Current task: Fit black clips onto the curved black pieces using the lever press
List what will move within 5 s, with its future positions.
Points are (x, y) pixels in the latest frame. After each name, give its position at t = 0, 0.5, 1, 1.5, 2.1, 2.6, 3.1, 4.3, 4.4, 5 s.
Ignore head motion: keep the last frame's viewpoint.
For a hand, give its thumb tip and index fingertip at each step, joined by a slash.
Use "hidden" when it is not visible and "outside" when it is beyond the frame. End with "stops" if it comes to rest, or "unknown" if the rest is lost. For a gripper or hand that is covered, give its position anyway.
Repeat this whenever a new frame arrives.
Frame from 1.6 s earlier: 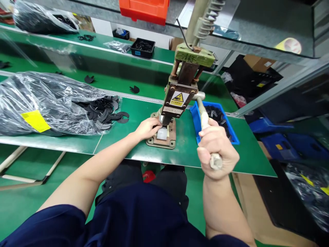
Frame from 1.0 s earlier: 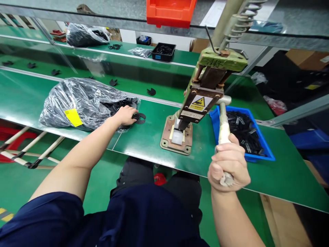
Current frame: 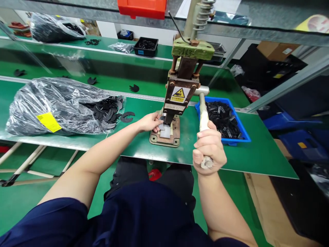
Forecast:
tape-wrapped press lever: (204, 122) (204, 123) (204, 122) (203, 121) (204, 121) (204, 121) (204, 122) (203, 121) (204, 121) (207, 116)
curved black piece: (128, 114) (128, 114) (128, 114) (128, 114) (130, 112) (142, 114) (155, 119) stops
left hand: (166, 121)/(160, 121) (168, 124)/(164, 122) (169, 125)/(166, 122) (167, 122)/(162, 125) (131, 115)/(129, 111) (142, 116)/(145, 113) (159, 121)/(154, 122) (164, 121)/(159, 122) stops
right hand: (195, 150)/(196, 154) (197, 149)/(197, 153) (195, 149)/(197, 153) (194, 149)/(196, 153) (195, 148)/(194, 152) (196, 149)/(194, 152) (196, 148)/(193, 149) (197, 149)/(194, 152) (196, 149)/(193, 151) (206, 141)/(207, 138)

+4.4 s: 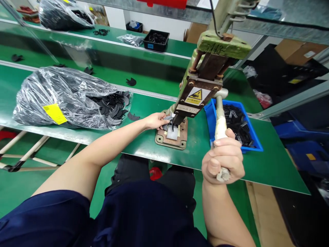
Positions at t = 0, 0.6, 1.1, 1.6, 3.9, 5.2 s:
tape-wrapped press lever: (221, 128) (229, 125) (297, 90) (297, 90) (322, 89) (327, 95)
curved black piece: (173, 126) (173, 126) (164, 135) (169, 151) (148, 87) (148, 87)
curved black piece: (168, 120) (166, 122) (153, 134) (161, 154) (148, 87) (148, 87)
left hand: (172, 122)/(166, 122) (172, 121)/(165, 124) (162, 132)/(153, 134) (167, 144)/(160, 142) (136, 122)/(139, 116) (152, 136)/(151, 131)
right hand: (212, 160)/(208, 161) (230, 156)/(230, 151) (177, 142)/(181, 131) (171, 155)/(170, 152) unknown

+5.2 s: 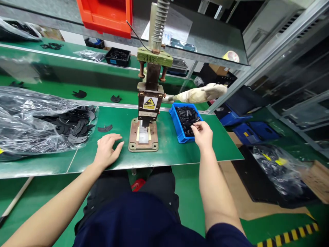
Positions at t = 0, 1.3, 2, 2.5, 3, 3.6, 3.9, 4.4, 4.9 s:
tape-wrapped press lever: (197, 95) (197, 95) (170, 122) stops
curved black piece: (105, 129) (105, 129) (105, 129) (106, 127) (118, 132) (130, 128) (136, 126) (139, 126) (139, 129)
small black clip: (196, 126) (138, 132) (142, 127) hidden hidden hidden hidden hidden hidden
left hand: (123, 143)/(122, 139) (134, 134)/(135, 133) (139, 130)/(142, 130) (105, 128)/(105, 122) (120, 136)/(115, 135) (133, 129)/(126, 128) (139, 126)/(133, 126) (145, 129)/(137, 127) (145, 126)/(139, 126)
right hand: (191, 125)/(193, 126) (188, 123)/(189, 111) (167, 146)/(171, 150) (166, 148)/(166, 150) (166, 148)/(166, 149) (166, 148)/(169, 151) stops

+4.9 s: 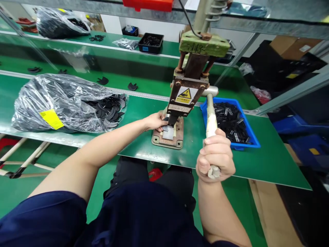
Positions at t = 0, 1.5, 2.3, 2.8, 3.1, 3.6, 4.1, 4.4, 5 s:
tape-wrapped press lever: (212, 125) (211, 125) (209, 124) (210, 124) (210, 125) (209, 124) (261, 86) (276, 85) (276, 85)
curved black piece: (166, 125) (169, 126) (169, 126) (169, 126) (169, 126) (169, 126) (163, 127) (161, 140) (160, 147)
curved black piece: hidden (135, 122) (158, 119) (160, 121) (160, 121) (159, 120) (147, 127) (129, 142) (139, 149)
left hand: (172, 123)/(166, 121) (132, 124)/(132, 123) (164, 121)/(160, 122) (166, 123)/(161, 123) (166, 123)/(161, 122) (168, 123)/(162, 124) (162, 124)/(154, 127) (159, 137)/(152, 139) (162, 143)/(154, 143)
right hand: (202, 158)/(203, 161) (201, 157)/(205, 160) (200, 157)/(205, 160) (200, 156)/(206, 161) (201, 157)/(206, 161) (201, 157)/(203, 161) (229, 114)/(259, 96) (161, 144)/(164, 138) (164, 149)/(164, 146)

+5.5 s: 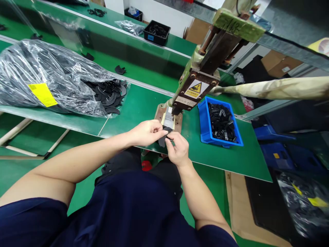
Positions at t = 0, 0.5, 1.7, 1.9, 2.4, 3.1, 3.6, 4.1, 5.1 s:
curved black piece: (167, 132) (167, 133) (142, 73) stops
curved black piece: (162, 139) (159, 130) (142, 73) stops
small black clip: hidden hidden hidden hidden hidden (240, 137) (236, 131) (232, 125) (172, 137)
left hand: (168, 133)/(156, 137) (161, 126)/(153, 130) (173, 122)/(171, 113) (173, 118)/(170, 111) (152, 107)/(155, 96) (148, 108)/(144, 111) (139, 97)/(138, 103) (140, 96)/(139, 105) (166, 137)/(168, 136)
right hand: (167, 141)/(166, 139) (170, 141)/(170, 135) (183, 138)/(184, 134) (185, 139)/(185, 135) (186, 140)/(186, 136) (237, 136)/(239, 137) (230, 137)/(236, 142) (228, 128)/(230, 126) (173, 142)/(172, 135)

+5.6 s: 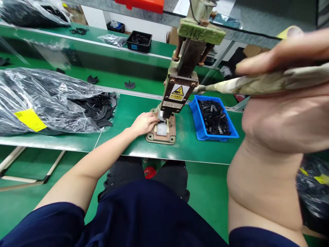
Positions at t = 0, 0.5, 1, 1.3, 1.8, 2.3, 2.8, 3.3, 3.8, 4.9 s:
tape-wrapped press lever: (267, 83) (204, 117) (200, 118) stops
curved black piece: hidden hidden hidden (108, 122) (108, 123) (121, 118) (156, 119) (160, 118) stops
left hand: (157, 122)/(160, 122) (159, 122)/(162, 123) (111, 123)/(109, 120) (109, 125)/(106, 122) (106, 125)/(109, 120) (123, 122)/(121, 122) (161, 118)/(155, 119) (165, 121)/(160, 121) (165, 122)/(162, 119) (108, 116)/(107, 109)

